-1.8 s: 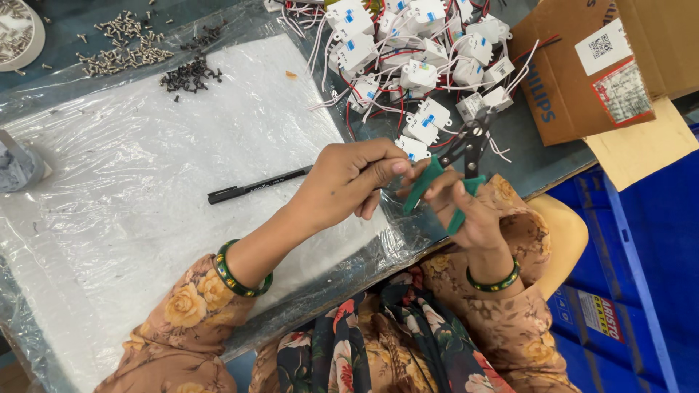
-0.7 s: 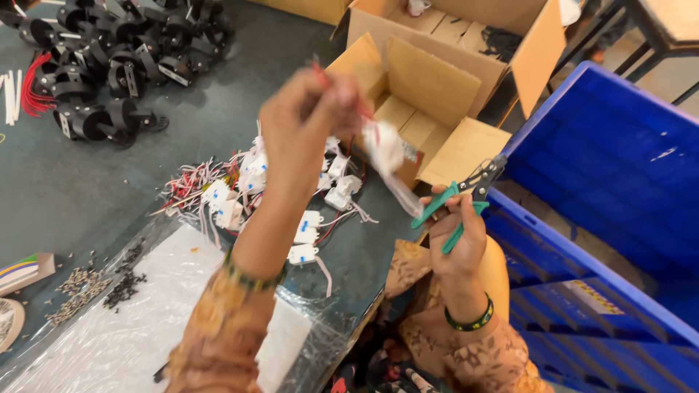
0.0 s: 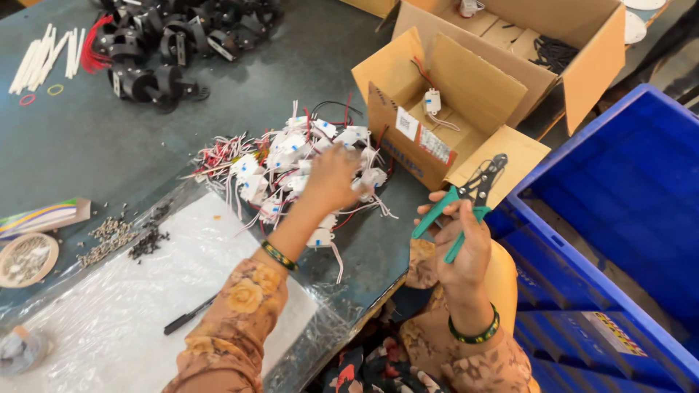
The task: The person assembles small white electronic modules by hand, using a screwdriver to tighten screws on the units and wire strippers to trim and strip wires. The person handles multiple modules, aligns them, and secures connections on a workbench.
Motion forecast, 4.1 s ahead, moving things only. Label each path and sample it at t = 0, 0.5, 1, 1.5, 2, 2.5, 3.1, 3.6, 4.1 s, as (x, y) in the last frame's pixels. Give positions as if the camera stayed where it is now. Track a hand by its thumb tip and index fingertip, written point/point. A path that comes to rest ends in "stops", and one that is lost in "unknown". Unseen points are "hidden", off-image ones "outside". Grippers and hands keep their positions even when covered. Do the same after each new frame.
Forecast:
green-handled wire stripper: (467, 195) (413, 206) (390, 217) (364, 237) (371, 244) (352, 252) (340, 258) (341, 258) (346, 265)
small white wired module: hidden (288, 258) (296, 283) (306, 314) (302, 313) (299, 311) (292, 311) stops
left hand: (369, 185)/(366, 154) (298, 267)/(301, 245) (331, 294)/(341, 285) (322, 289)/(320, 281) (329, 293)/(329, 286) (301, 276)/(311, 264) (292, 275)/(301, 264) stops
right hand: (470, 204)/(449, 212) (418, 211)/(407, 230) (391, 221)/(382, 239) (351, 261)/(352, 261) (345, 280)/(350, 272) (347, 264)/(334, 255) (352, 272)/(319, 246) (349, 269)/(326, 250) (340, 276)/(338, 264)

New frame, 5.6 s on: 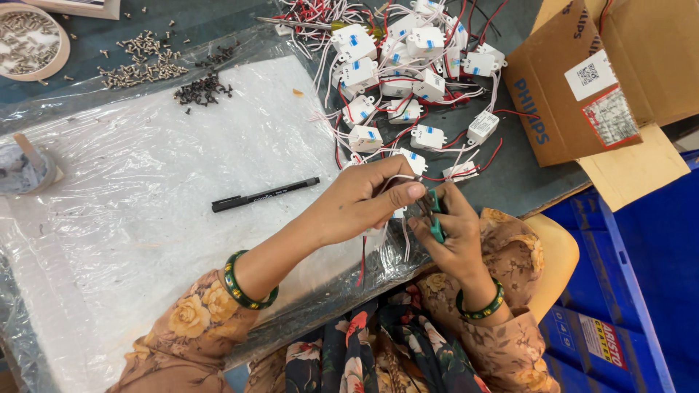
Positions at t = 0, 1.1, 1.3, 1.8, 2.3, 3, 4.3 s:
green-handled wire stripper: (431, 209) (477, 186) (466, 194) (492, 192) (506, 202) (506, 201) (445, 190)
small white wired module: (375, 229) hidden hidden (394, 226) hidden hidden hidden
left hand: (417, 187)/(406, 202) (406, 181)/(412, 200) (406, 172)/(417, 192) (426, 202)/(440, 202) (435, 224)/(431, 216) (424, 220)/(431, 222) (412, 190)/(412, 186)
right hand: (413, 225)/(422, 227) (484, 207)/(434, 197) (473, 213)/(432, 205) (451, 208)/(448, 194) (440, 219)/(449, 210) (446, 223)/(452, 217) (459, 215)/(443, 188)

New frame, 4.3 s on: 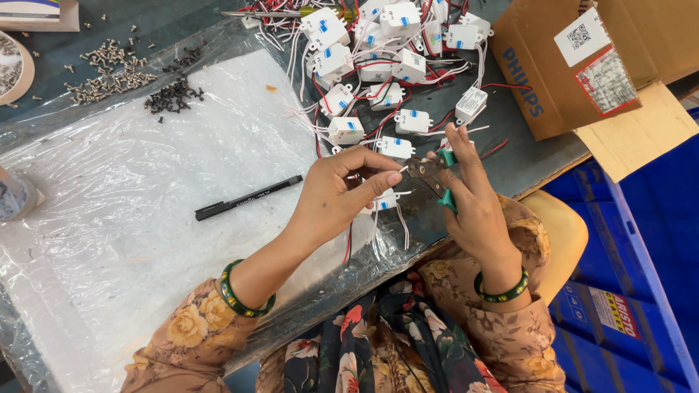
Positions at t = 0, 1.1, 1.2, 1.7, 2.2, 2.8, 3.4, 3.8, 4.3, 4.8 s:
green-handled wire stripper: (435, 175) (435, 178) (440, 180) (437, 182) (428, 194) (462, 168) (478, 167) (473, 177) (478, 177) (467, 185)
small white wired module: hidden hidden hidden hidden hidden (333, 202) (387, 245) (424, 274) (404, 243) (397, 226)
left hand: (397, 178)/(398, 174) (394, 178)/(394, 175) (394, 178)/(393, 175) (395, 177)/(393, 176) (399, 186)/(405, 189) (304, 98)/(291, 76) (378, 246)/(384, 244) (426, 214)/(423, 209) (414, 210)/(411, 202) (408, 203)/(405, 196)
right hand: (451, 199)/(432, 173) (440, 200)/(441, 183) (430, 198)/(442, 186) (433, 197)/(450, 196) (427, 216)/(401, 222) (460, 181)/(428, 188) (469, 179)/(443, 186) (449, 195)/(436, 189) (432, 201)/(433, 192) (436, 200)/(434, 199)

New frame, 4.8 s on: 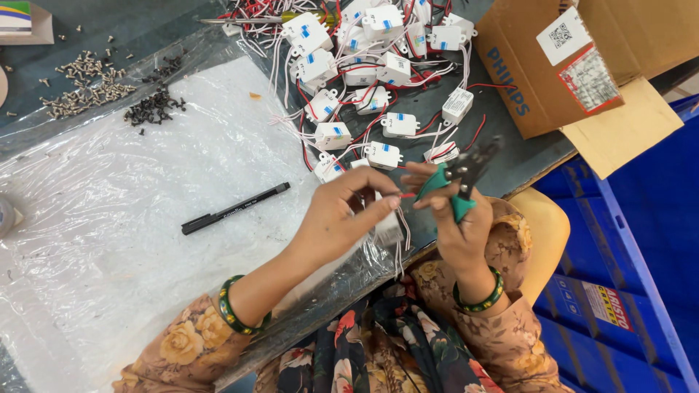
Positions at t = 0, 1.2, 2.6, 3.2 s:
green-handled wire stripper: (455, 182) (418, 179) (419, 187) (461, 165)
small white wired module: (387, 227) (381, 208) (379, 209) (373, 227)
left hand: (396, 203)/(394, 196) (375, 185)/(381, 175) (385, 187)/(377, 186) (378, 187)/(383, 186)
right hand: (425, 199)/(423, 198) (421, 197)/(405, 160) (408, 197)/(422, 196) (469, 183)/(418, 158)

